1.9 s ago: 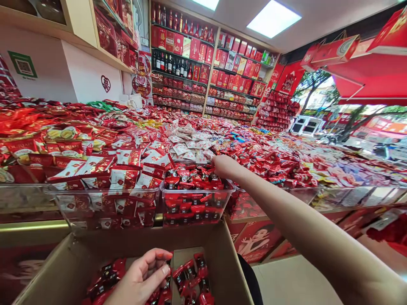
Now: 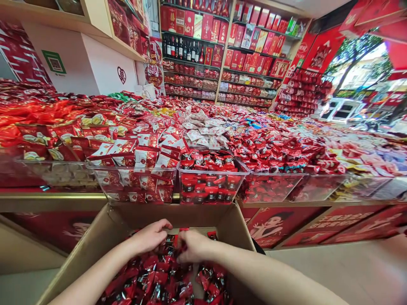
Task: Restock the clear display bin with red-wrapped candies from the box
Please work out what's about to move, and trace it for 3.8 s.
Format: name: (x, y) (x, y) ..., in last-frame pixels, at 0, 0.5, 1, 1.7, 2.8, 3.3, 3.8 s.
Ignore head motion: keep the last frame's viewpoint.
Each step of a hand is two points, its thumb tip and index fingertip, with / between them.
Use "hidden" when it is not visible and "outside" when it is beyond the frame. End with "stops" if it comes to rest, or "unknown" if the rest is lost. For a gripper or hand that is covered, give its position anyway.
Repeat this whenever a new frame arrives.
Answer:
red and black wrapped candy: hidden (184, 225) (209, 157) (200, 146) hidden hidden hidden
red and black wrapped candy: hidden (166, 230) (166, 228) (169, 226) (177, 217) (181, 222) (181, 222)
left hand: (173, 231)/(174, 232) (181, 233)/(182, 229) (176, 227)/(184, 215) (173, 234)/(179, 210) (177, 220)/(178, 201) (177, 220)/(181, 206) (180, 218)/(176, 208)
right hand: (179, 267)/(179, 254) (179, 224)/(184, 223) (212, 151)/(207, 151) (198, 145)/(199, 143) (182, 229)/(187, 224) (184, 236)/(179, 228) (190, 218)/(190, 220)

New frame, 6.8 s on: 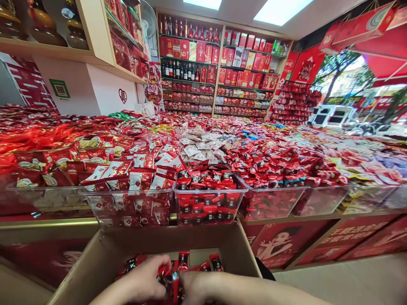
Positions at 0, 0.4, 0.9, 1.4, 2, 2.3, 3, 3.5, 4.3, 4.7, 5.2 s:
handful of red-wrapped candies: (167, 277) (164, 238) (168, 241) (160, 240) (165, 246) (165, 247) (167, 248) stops
red and black wrapped candy: hidden (189, 243) (193, 238) (195, 222) (185, 162) (194, 176) (185, 172) hidden hidden hidden hidden
left hand: (164, 297)/(169, 280) (171, 241)/(172, 234) (179, 247)/(183, 238) (175, 244)/(176, 243) (176, 250)/(178, 249) (176, 250)/(180, 248) (177, 251)/(182, 243) (178, 252)/(181, 249) stops
right hand: outside/(164, 282) (185, 256)/(183, 244) (188, 245)/(189, 239) (200, 226)/(200, 222) (189, 164)/(190, 163) (188, 171)/(187, 171) (183, 168)/(181, 164) (171, 158)/(169, 158) (163, 158)/(166, 158) (157, 157)/(155, 157) (159, 157)/(159, 158)

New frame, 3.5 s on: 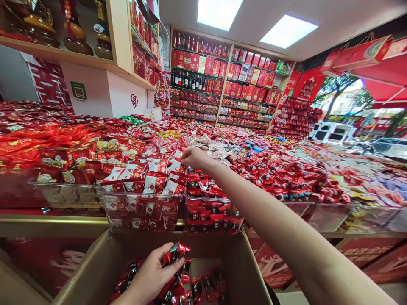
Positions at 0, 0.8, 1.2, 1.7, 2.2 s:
right hand: (183, 163)/(181, 163) (177, 162)/(178, 163) (171, 162)/(169, 161) (173, 161)/(172, 162) (170, 165)/(170, 159)

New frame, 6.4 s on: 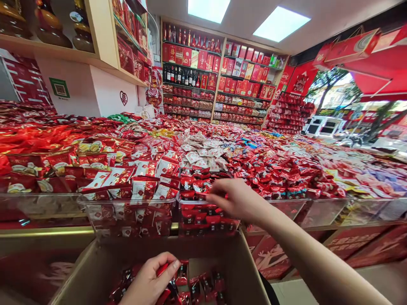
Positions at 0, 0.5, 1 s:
open cardboard box: (162, 274) (163, 304) outside
handful of red-wrapped candies: (164, 273) (167, 277) outside
left hand: (180, 263)/(177, 277) (179, 267)/(179, 246) outside/(167, 258)
right hand: (212, 197)/(214, 198) outside/(246, 269) outside/(274, 288)

